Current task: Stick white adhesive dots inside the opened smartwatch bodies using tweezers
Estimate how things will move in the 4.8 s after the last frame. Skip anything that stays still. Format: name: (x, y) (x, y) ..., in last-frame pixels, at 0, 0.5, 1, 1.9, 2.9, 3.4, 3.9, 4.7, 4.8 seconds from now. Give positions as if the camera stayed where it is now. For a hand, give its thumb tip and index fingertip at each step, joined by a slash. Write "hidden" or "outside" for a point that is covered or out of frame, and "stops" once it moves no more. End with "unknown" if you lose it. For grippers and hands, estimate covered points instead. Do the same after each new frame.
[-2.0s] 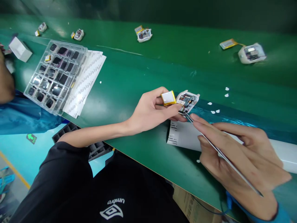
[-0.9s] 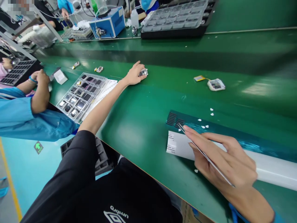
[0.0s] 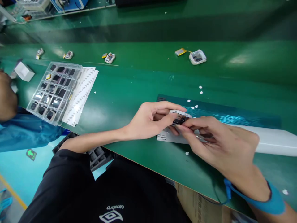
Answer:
metal tweezers: (200, 134) (215, 129) (201, 142) (213, 142) (179, 144) (206, 126) (224, 143) (194, 117) (194, 116)
open white smartwatch body with battery: (180, 118) (170, 116) (166, 118) (172, 123) (165, 121) (166, 123) (157, 128) (155, 126) (155, 127)
left hand: (184, 116)/(187, 114) (186, 115)/(168, 111) (175, 116)/(175, 117) (186, 124)/(183, 122) (174, 121)/(173, 123) (176, 126)/(175, 124) (162, 130)/(162, 137) (152, 126)/(157, 131) (153, 127)/(157, 132)
right hand: (180, 123)/(184, 126) (181, 121)/(185, 121) (182, 124)/(175, 118) (191, 120)/(182, 114) (180, 132)/(179, 111) (177, 120)/(177, 121) (216, 124)/(192, 131) (178, 115)/(183, 131) (180, 113)/(183, 128)

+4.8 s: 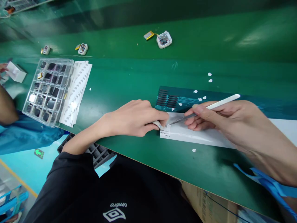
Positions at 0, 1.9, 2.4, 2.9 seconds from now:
metal tweezers: (204, 110) hidden (236, 109) (242, 97)
open white smartwatch body with battery: (158, 125) (184, 120) (182, 120) (172, 97)
left hand: (155, 124)/(160, 129) (185, 127)/(193, 114) (186, 126)/(190, 113) (172, 97)/(175, 93)

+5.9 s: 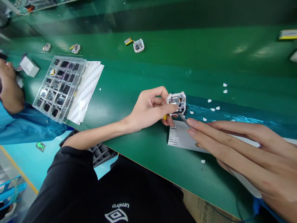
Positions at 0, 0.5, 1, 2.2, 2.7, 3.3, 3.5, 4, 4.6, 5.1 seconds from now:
metal tweezers: (220, 160) (236, 158) (232, 158) (275, 171) (227, 169) (252, 148) (236, 155) (223, 150) (214, 163) (241, 148)
open white smartwatch body with battery: (176, 103) (180, 100) (167, 87) (108, 42) stops
open white smartwatch body with battery: (138, 46) (138, 46) (138, 46) hidden (216, 132) (203, 133) (205, 133) (200, 131) (197, 131) (195, 139)
left hand: (197, 110)/(166, 106) (183, 104)/(187, 91) (173, 92)/(174, 79) (228, 112)/(207, 102) (210, 125)/(206, 120) (205, 129)/(202, 129) (208, 130)/(205, 129) (201, 129)/(198, 121) (201, 134)/(191, 125) (196, 134)/(198, 134)
right hand: (221, 149)/(194, 133) (219, 151)/(204, 125) (220, 148)/(206, 128) (237, 135)/(238, 123) (219, 136)/(212, 121) (211, 124)/(208, 125) (217, 126)/(211, 116) (219, 126)/(211, 108) (210, 136)/(216, 121) (201, 131)/(197, 126)

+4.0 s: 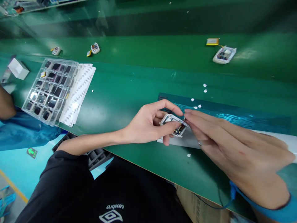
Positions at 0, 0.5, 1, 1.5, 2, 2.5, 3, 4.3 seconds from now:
metal tweezers: (200, 143) (193, 155) (214, 140) (256, 130) (205, 124) (197, 125) (237, 118) (234, 120)
open white smartwatch body with battery: (174, 125) (171, 126) (169, 132) (162, 126) (156, 132) (155, 131) (176, 122) (171, 119)
left hand: (184, 125)/(181, 118) (183, 130)/(175, 122) (178, 130)/(180, 130) (170, 130)/(169, 131) (156, 134)/(154, 142) (156, 133)/(150, 142) (178, 131)/(189, 122) (167, 120)/(183, 115)
right hand: (199, 122)/(188, 106) (192, 132)/(191, 117) (183, 127)/(180, 123) (232, 108)/(195, 120) (191, 112)/(182, 134) (182, 122)/(181, 139) (222, 108)/(209, 116) (236, 113)/(212, 118)

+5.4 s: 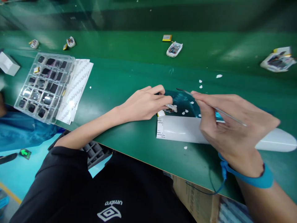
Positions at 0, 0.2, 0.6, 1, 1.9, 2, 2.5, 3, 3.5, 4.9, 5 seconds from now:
metal tweezers: (214, 108) (219, 113) (220, 128) (197, 134) (194, 135) (195, 134) (199, 130) (194, 135) (199, 138) (200, 145) (195, 142)
open white smartwatch body with battery: (169, 108) (179, 112) (153, 78) (156, 82) (160, 88) (160, 88) (160, 86) (127, 43) (123, 40) stops
open white smartwatch body with battery: (174, 50) (174, 50) (174, 50) (174, 50) (174, 50) (174, 50) (174, 50) (174, 50) (153, 50) (172, 114) (171, 115)
left hand: (166, 106)/(165, 105) (167, 97)/(174, 98) (156, 77)/(160, 82) (162, 88)/(156, 89) (168, 96)/(160, 97) (168, 95)/(162, 94) (170, 95)/(161, 91) (133, 47)/(131, 42) (156, 53)/(152, 50) (175, 118)/(184, 114) (173, 118)/(183, 116)
right hand: (193, 105)/(186, 99) (199, 106)/(196, 94) (199, 111)/(201, 101) (192, 124)/(186, 115) (187, 125)/(181, 111) (186, 124)/(182, 110) (188, 121)/(185, 107) (188, 123)/(186, 112) (187, 122)/(191, 113) (185, 126)/(180, 112) (183, 127)/(178, 116)

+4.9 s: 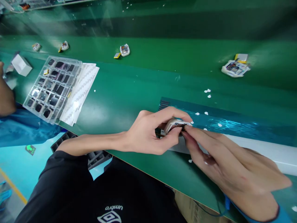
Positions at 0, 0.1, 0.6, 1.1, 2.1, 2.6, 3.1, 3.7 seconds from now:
metal tweezers: (207, 162) (201, 157) (217, 145) (216, 146) (204, 156) (232, 146) (227, 131) (208, 130)
open white smartwatch body with battery: (176, 126) (175, 127) (175, 126) (177, 130) (173, 131) (182, 135) (166, 140) (166, 134)
left hand: (179, 129)/(189, 126) (177, 129)/(188, 127) (176, 130)/(182, 128) (180, 133)/(186, 129) (179, 132)/(175, 131) (191, 140)/(187, 133) (168, 142)/(170, 145) (161, 139)/(165, 140)
right hand: (190, 137)/(185, 124) (188, 139)/(182, 127) (192, 125)/(192, 128) (207, 126)/(205, 102) (188, 135)/(184, 120) (189, 128)/(185, 131) (252, 101)/(204, 131) (186, 130)/(186, 140)

